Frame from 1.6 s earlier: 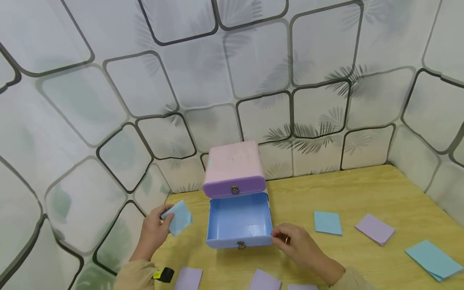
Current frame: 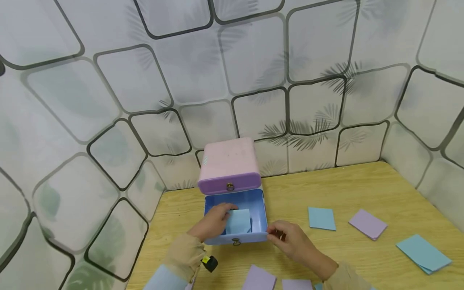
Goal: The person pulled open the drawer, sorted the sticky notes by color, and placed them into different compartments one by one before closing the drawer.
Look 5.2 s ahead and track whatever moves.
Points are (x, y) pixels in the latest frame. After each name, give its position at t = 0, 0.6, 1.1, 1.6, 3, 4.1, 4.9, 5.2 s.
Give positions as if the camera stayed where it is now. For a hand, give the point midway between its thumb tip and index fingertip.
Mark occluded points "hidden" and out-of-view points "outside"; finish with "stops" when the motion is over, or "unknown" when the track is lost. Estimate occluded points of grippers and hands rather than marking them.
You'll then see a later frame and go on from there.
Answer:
left hand: (235, 210) (234, 216) (234, 219) (233, 218) (202, 232) (207, 238) stops
right hand: (266, 236) (266, 236) (267, 236) (266, 236) (300, 225) (328, 215) (324, 211) (319, 211)

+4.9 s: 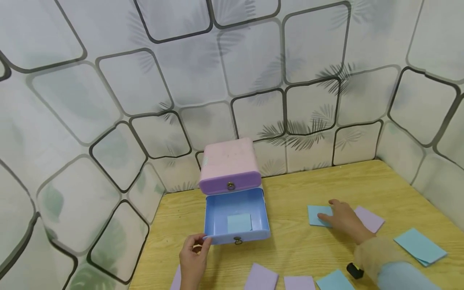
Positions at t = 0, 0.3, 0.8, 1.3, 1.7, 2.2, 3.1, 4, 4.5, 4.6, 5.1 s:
blue sticky note: (320, 216) (320, 215) (320, 217) (321, 222) (321, 222) (317, 215) (288, 195) (247, 205) (239, 212) (238, 213) (236, 218)
right hand: (323, 208) (318, 209) (318, 214) (320, 218) (318, 214) (315, 204) (293, 185) (256, 196) (243, 202) (243, 203) (241, 207)

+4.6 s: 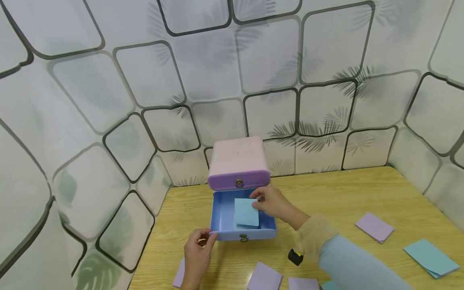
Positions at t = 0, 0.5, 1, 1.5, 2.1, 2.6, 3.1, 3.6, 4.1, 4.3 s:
right hand: (251, 202) (248, 206) (250, 209) (251, 210) (250, 213) (251, 207) (291, 202) (316, 220) (327, 258) (332, 272)

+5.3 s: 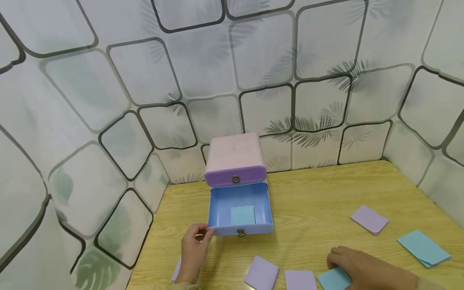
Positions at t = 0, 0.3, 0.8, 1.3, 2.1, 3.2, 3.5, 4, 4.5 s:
blue sticky note: (336, 280) (336, 281) (338, 280) (336, 272) (315, 229) (268, 202) (257, 201) (244, 205) (243, 210)
right hand: (334, 282) (334, 280) (334, 275) (330, 261) (315, 219) (272, 192) (260, 192) (246, 194) (246, 199)

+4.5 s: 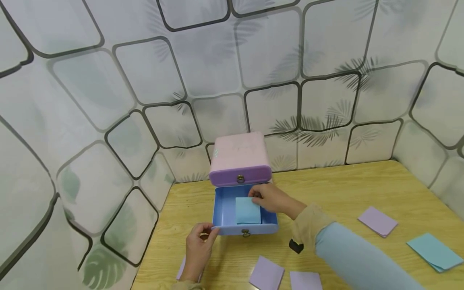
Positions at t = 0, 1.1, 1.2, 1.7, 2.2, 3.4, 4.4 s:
right hand: (250, 199) (249, 206) (249, 206) (249, 207) (249, 207) (255, 203) (349, 203)

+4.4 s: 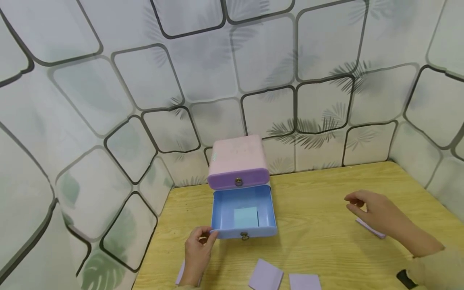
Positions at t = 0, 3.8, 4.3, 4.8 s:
right hand: (345, 203) (395, 252) unknown

